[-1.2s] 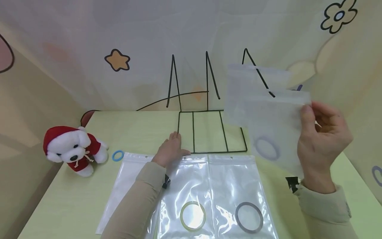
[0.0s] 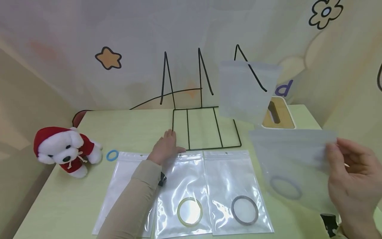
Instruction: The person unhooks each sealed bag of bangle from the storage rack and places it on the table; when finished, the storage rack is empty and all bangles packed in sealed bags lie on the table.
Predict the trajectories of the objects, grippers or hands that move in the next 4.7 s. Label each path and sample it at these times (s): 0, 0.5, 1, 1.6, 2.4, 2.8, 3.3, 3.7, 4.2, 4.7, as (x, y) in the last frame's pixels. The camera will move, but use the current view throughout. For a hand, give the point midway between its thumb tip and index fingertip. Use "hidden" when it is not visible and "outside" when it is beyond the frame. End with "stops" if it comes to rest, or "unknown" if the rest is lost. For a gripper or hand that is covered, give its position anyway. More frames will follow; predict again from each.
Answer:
sealed bag with purple bangle: (296, 170) (298, 174) (293, 180) (289, 182) stops
right hand: (326, 139) (321, 139) (306, 146) (295, 151) (288, 162) (285, 150) (280, 120) (276, 103) (274, 87) (271, 84)

